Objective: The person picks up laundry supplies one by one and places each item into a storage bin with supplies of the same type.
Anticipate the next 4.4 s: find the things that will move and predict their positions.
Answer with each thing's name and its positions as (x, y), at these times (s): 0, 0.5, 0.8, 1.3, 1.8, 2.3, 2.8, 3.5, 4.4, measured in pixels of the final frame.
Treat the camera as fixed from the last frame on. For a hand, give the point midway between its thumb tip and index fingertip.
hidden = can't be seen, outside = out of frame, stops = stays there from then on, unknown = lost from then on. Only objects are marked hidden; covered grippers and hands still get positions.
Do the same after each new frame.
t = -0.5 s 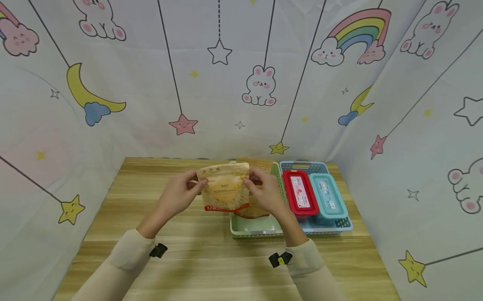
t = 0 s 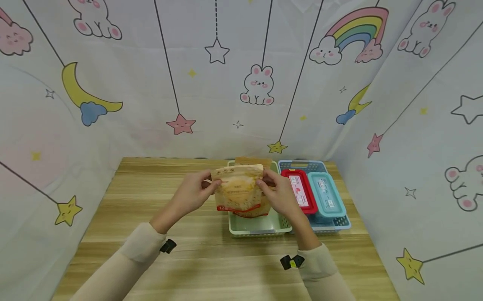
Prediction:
orange laundry pouch with red trim: (239, 188) (247, 193) (251, 196) (252, 202) (253, 207) (254, 209) (253, 212) (253, 215) (253, 217)
left hand: (216, 184) (225, 187) (230, 191) (234, 197) (236, 200) (237, 201) (236, 205) (237, 207) (237, 209)
right hand: (253, 181) (261, 186) (265, 190) (267, 196) (267, 199) (267, 203) (265, 205) (265, 208) (266, 210)

